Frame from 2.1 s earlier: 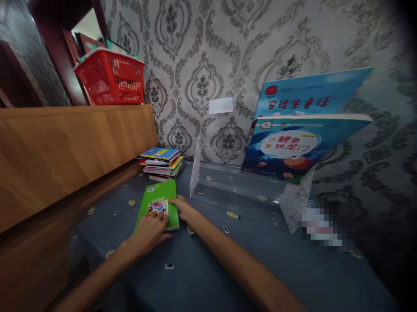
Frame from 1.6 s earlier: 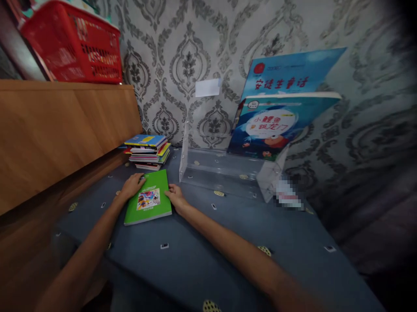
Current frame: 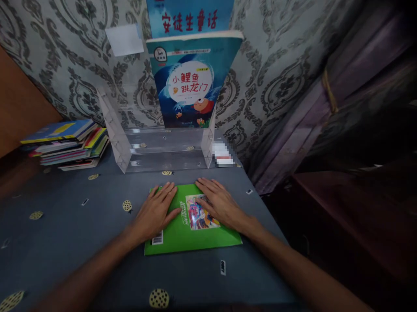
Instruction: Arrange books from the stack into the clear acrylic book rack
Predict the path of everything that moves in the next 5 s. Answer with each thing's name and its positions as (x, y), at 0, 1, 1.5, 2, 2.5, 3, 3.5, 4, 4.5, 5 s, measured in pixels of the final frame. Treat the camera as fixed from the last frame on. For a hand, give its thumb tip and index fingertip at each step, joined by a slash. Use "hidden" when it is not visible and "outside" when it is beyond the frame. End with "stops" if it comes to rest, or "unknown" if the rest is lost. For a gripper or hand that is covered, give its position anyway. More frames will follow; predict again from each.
green Journey to the West book: (189, 218) (190, 217) (189, 214) (188, 217) (185, 233) (172, 256) (173, 251) (174, 241) (177, 229) (174, 227)
left hand: (180, 209)/(178, 189) (166, 197)/(168, 185) (166, 198)/(168, 186) (167, 200)/(169, 186) (154, 204)/(154, 191) (169, 233)/(164, 211) (170, 227)/(172, 205) (177, 221)/(180, 201) (180, 215)/(191, 199) (178, 209)/(182, 198)
right hand: (196, 199)/(191, 184) (205, 192)/(198, 184) (206, 193)/(198, 186) (206, 195)/(199, 188) (210, 216)/(206, 204) outside/(192, 298) (173, 235)/(169, 205) (194, 207)/(186, 200) (196, 199)/(190, 191) (196, 206)/(189, 190)

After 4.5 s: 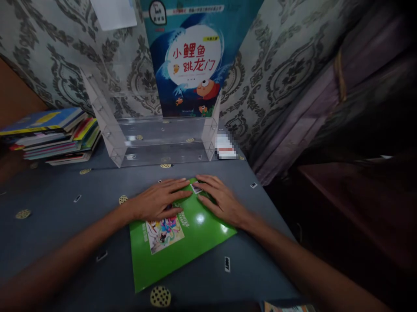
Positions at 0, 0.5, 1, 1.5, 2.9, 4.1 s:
green Journey to the West book: (179, 227) (175, 225) (177, 224) (176, 223) (176, 232) (183, 195)
left hand: (181, 211)/(193, 195) (179, 206)/(183, 193) (155, 175)/(169, 181) (159, 183)/(171, 187) (169, 273)/(192, 256) (128, 162)/(130, 156)
right hand: (199, 195)/(191, 185) (198, 201)/(190, 185) (165, 246)/(153, 224) (133, 304)/(119, 283) (192, 215)/(190, 193) (228, 191)/(215, 180)

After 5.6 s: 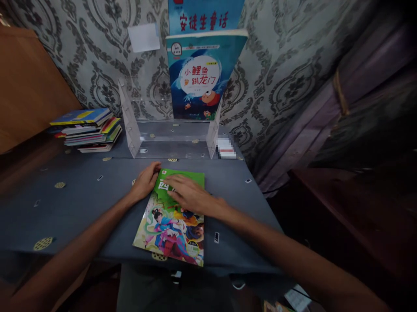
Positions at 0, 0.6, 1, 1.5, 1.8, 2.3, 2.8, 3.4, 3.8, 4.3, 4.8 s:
green Journey to the West book: (174, 214) (174, 213) (177, 212) (170, 212) (171, 212) (161, 205) stops
left hand: (156, 174)/(161, 165) (157, 174)/(165, 171) (183, 215)/(182, 194) (171, 204)/(176, 192) (203, 202)/(198, 187) (192, 203)/(198, 192) (198, 198)/(196, 193) stops
right hand: (168, 192)/(162, 184) (190, 181)/(182, 173) (207, 178)/(199, 176) (208, 175)/(206, 182) (210, 171)/(205, 176) (206, 174)/(199, 178) (207, 174)/(201, 179) (208, 174)/(202, 180) (214, 171)/(204, 176) (214, 175)/(205, 186) (210, 180)/(207, 193)

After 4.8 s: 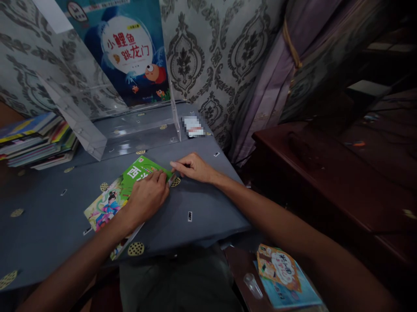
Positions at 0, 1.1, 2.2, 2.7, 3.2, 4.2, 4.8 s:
green Journey to the West book: (128, 204) (130, 201) (120, 195) (124, 193) (122, 195) stops
left hand: (167, 182)/(165, 180) (132, 184)/(132, 174) (136, 229)/(142, 208) (137, 221)/(143, 205) (133, 220)/(144, 203) (140, 225)/(143, 206) (136, 220)/(137, 197)
right hand: (169, 164)/(174, 177) (154, 174)/(155, 165) (146, 194)/(140, 187) (146, 196)/(144, 200) (146, 199)/(145, 204) (154, 231)/(142, 227) (142, 199)/(133, 195)

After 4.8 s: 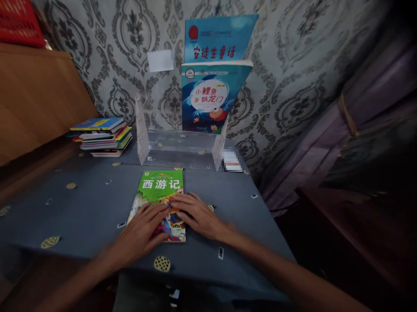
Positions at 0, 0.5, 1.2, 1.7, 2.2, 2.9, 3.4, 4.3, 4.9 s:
green Journey to the West book: (158, 204) (159, 203) (158, 205) (161, 207) (170, 199) (185, 187) (185, 191) (191, 180) (192, 178)
left hand: (167, 233)/(173, 210) (169, 234)/(174, 207) (142, 184)/(140, 177) (145, 186)/(146, 183) (153, 175)/(154, 175) (168, 154)/(170, 159) (173, 161)/(176, 160) (171, 174)/(169, 178) (174, 170)/(173, 172)
right hand: (177, 215)/(168, 207) (169, 185)/(168, 174) (166, 215)/(168, 194) (168, 213)/(169, 192) (185, 187)/(192, 174) (207, 169)/(196, 172) (212, 173)/(198, 168) (220, 177)/(216, 185) (220, 174)/(215, 182)

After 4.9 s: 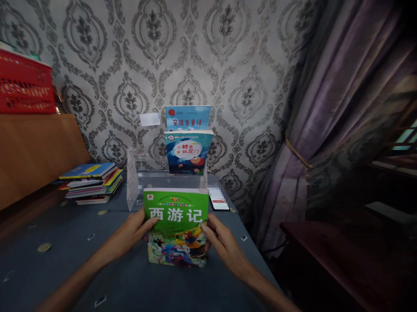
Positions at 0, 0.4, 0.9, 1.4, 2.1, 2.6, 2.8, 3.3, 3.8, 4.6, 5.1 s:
green Journey to the West book: (177, 229) (183, 209) (185, 166) (185, 134) (187, 141) (187, 151) stops
left hand: (160, 222)/(159, 223) (169, 194)/(171, 190) (175, 158)/(173, 155) (170, 129)/(168, 122) (172, 138)/(170, 131) (173, 146)/(172, 140) (173, 147)/(171, 143) (174, 151)/(169, 148) (174, 152)/(169, 149) (171, 145)/(169, 145) (170, 147)/(170, 146)
right hand: (200, 223)/(199, 231) (203, 197)/(203, 202) (203, 156)/(204, 160) (203, 129)/(203, 130) (205, 140)/(202, 138) (204, 148)/(202, 149) (205, 150)/(204, 151) (205, 150)/(202, 146) (205, 150)/(202, 147) (205, 140)/(202, 139) (204, 141)/(202, 142)

